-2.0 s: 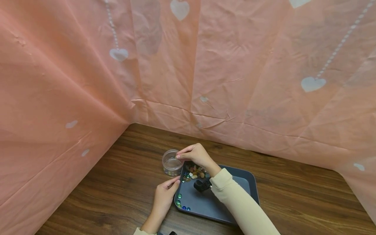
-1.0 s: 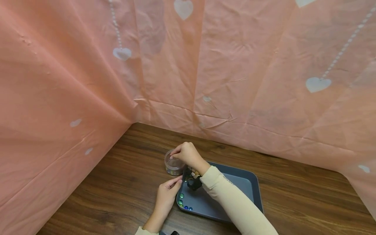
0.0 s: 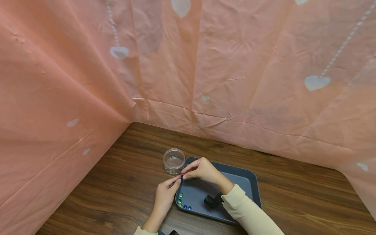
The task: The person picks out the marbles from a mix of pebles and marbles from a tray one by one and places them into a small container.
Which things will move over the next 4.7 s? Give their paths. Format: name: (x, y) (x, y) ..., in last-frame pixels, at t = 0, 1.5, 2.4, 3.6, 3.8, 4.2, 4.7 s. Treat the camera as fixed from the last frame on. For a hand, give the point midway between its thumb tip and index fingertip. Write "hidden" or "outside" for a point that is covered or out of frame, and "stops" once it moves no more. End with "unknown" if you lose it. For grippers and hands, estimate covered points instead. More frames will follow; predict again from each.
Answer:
green glass marble: (181, 195) (180, 195) (182, 165) (169, 158) hidden hidden hidden
right hand: (185, 176) (184, 195) (186, 164) (172, 157) (173, 156) (182, 159) (185, 180)

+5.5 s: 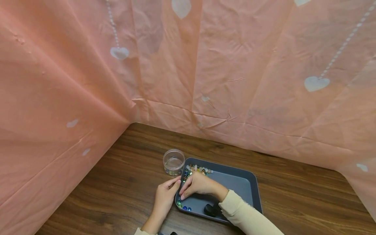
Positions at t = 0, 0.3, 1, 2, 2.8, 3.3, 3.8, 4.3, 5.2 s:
green glass marble: (179, 203) (179, 203) (179, 204) (184, 164) (174, 158) (172, 160) (176, 163) hidden hidden
right hand: (184, 197) (183, 199) (183, 203) (189, 163) (177, 158) (175, 160) (181, 162) (186, 181) (185, 200)

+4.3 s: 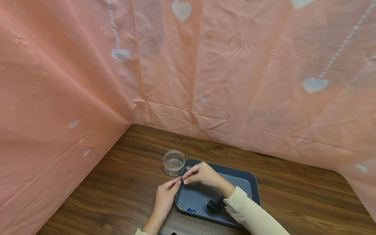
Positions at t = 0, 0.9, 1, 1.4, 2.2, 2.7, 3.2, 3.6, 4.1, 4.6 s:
yellow-green marble: (181, 207) (181, 207) (181, 207) (181, 207) (181, 206) (185, 187) (183, 169) (175, 160) (174, 159) (173, 166)
right hand: (186, 181) (186, 201) (185, 201) (185, 204) (184, 206) (189, 186) (188, 168) (180, 160) (177, 158) (177, 157)

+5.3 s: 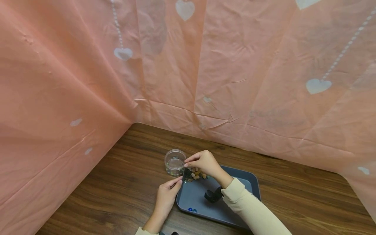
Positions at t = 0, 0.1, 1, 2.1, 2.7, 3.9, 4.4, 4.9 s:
dark blue marble: (190, 209) (190, 209) (190, 209) (191, 209) (187, 193) (179, 157) (177, 160) (175, 159)
right hand: (188, 165) (190, 168) (192, 202) (194, 209) (189, 192) (182, 157) (180, 160) (181, 161)

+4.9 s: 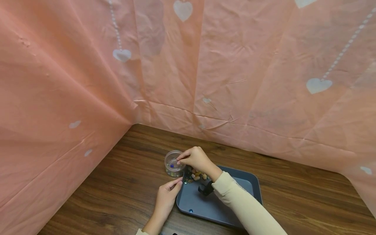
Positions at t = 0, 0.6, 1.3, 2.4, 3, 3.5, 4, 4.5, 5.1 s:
light blue glass marble: (191, 211) (191, 211) (191, 211) (190, 210) (188, 174) (179, 158) (176, 156) (175, 159) hidden
right hand: (181, 161) (193, 182) (195, 202) (193, 208) (193, 172) (185, 159) (180, 155) (178, 158) (200, 162)

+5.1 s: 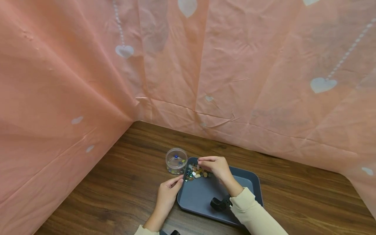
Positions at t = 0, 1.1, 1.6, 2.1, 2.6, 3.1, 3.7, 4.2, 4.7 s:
dark glass marble: hidden (205, 169) (204, 170) (202, 164) (188, 157) (178, 158) stops
right hand: (202, 161) (209, 169) (207, 170) (207, 163) (193, 156) (182, 159) (189, 159) (206, 168) (206, 177)

